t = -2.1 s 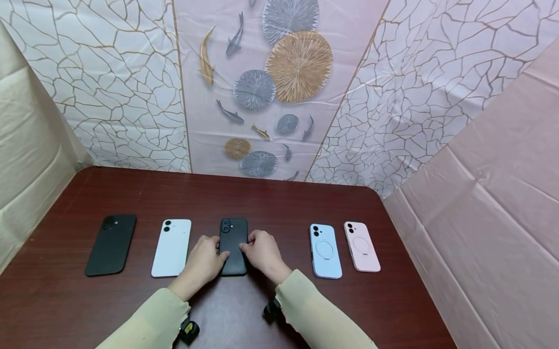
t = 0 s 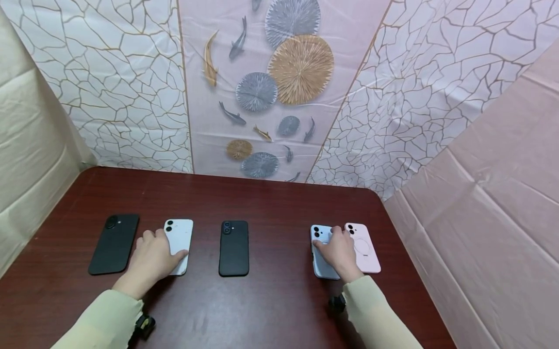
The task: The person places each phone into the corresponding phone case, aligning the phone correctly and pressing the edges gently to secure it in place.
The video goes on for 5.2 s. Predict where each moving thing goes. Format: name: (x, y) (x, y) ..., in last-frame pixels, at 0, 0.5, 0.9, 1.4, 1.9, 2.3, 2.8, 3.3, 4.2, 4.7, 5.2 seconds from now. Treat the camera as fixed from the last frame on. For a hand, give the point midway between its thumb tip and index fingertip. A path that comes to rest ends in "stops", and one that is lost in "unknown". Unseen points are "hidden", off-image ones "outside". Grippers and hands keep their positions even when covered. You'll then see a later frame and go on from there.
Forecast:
white phone: (178, 243) (178, 244) (178, 245) (177, 246) (179, 245) (178, 247) (178, 247) (182, 245) (206, 248) (213, 249) (232, 249)
light blue phone case: (324, 251) (325, 251) (325, 252) (326, 251) (325, 250) (324, 250) (325, 249) (317, 246) (260, 245) (247, 247) (262, 245)
left hand: (180, 245) (182, 248) (181, 249) (179, 250) (180, 250) (174, 241) (175, 241) (183, 236) (206, 241) (217, 242) (237, 242)
right hand: (329, 235) (332, 240) (331, 242) (331, 242) (332, 239) (331, 238) (338, 232) (331, 229) (277, 227) (262, 228) (276, 228)

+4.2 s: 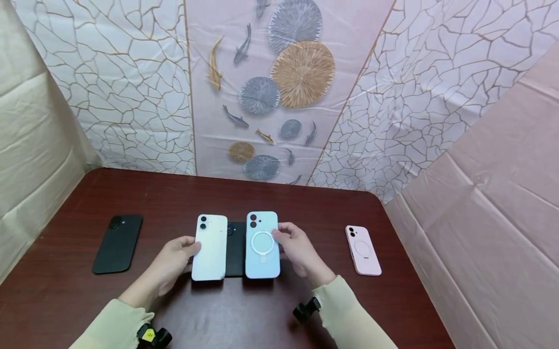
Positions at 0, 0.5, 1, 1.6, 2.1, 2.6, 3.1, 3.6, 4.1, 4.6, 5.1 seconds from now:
white phone: (210, 247) (218, 248) (236, 247) (242, 247) (245, 247) hidden hidden hidden hidden hidden hidden
light blue phone case: (262, 245) (249, 247) (264, 246) (262, 247) (261, 248) (260, 249) (259, 250) (258, 252) (260, 257) stops
left hand: (209, 241) (219, 242) (239, 242) (248, 241) (252, 244) (257, 242) (255, 244) (255, 247) stops
right hand: (278, 228) (264, 229) (278, 229) (278, 229) (277, 231) (277, 232) (274, 232) (275, 232) (280, 226) stops

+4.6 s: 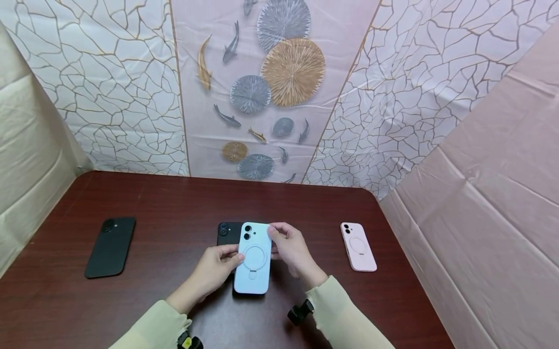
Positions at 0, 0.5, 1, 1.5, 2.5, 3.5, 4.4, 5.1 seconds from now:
left hand: (250, 250) (249, 249) (252, 251) (252, 238) (251, 239) (250, 239) (254, 242) (253, 245)

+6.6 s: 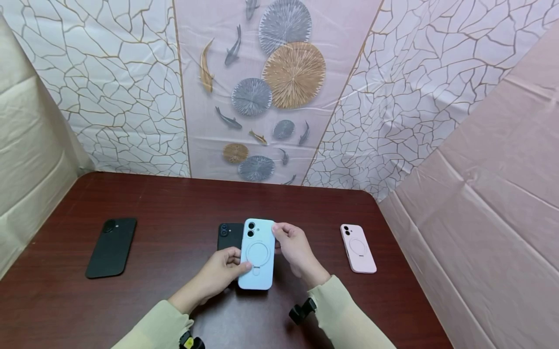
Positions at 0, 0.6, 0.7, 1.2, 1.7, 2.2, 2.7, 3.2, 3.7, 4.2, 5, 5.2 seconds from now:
light blue phone case: (258, 254) (259, 253) (259, 253) (258, 254) (261, 247) (259, 246) (259, 247) (259, 247) (260, 255) (255, 267) (256, 264) (257, 260)
left hand: (257, 262) (258, 266) (257, 266) (257, 267) (259, 269) (256, 269) (255, 270) (256, 273) (256, 245) (249, 235) stops
right hand: (277, 227) (278, 226) (278, 226) (277, 227) (282, 222) (280, 221) (280, 222) (280, 222) (276, 226) (267, 234) (268, 231) (272, 228)

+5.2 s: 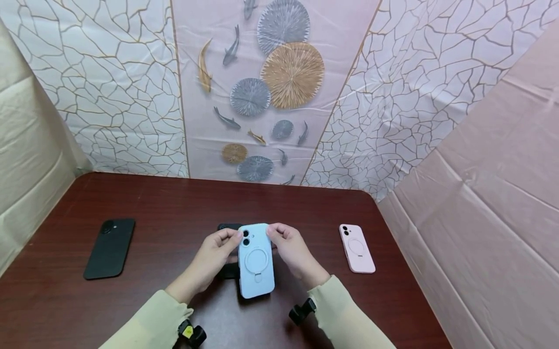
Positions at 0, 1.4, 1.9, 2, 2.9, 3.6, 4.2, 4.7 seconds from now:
light blue phone case: (256, 261) (265, 240) (262, 244) (260, 247) (249, 235) (248, 235) (246, 233) (249, 238)
left hand: (251, 235) (260, 262) (258, 258) (258, 254) (248, 244) (247, 244) (245, 239) (248, 245)
right hand: (271, 228) (288, 215) (282, 219) (281, 220) (264, 249) (264, 250) (261, 253) (265, 242)

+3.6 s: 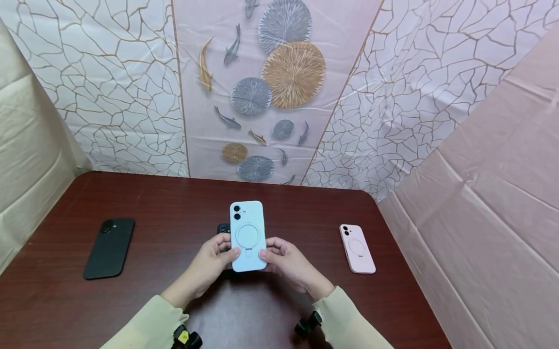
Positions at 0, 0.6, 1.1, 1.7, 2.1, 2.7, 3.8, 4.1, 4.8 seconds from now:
light blue phone case: (248, 236) (246, 233) (250, 238) (256, 250) (256, 251) (253, 243) (270, 247) stops
left hand: (247, 244) (245, 240) (249, 245) (253, 255) (254, 256) (249, 245) (269, 253) (275, 260) (271, 259)
right hand: (264, 250) (262, 253) (266, 243) (272, 227) (273, 226) (271, 242) (286, 243) stops

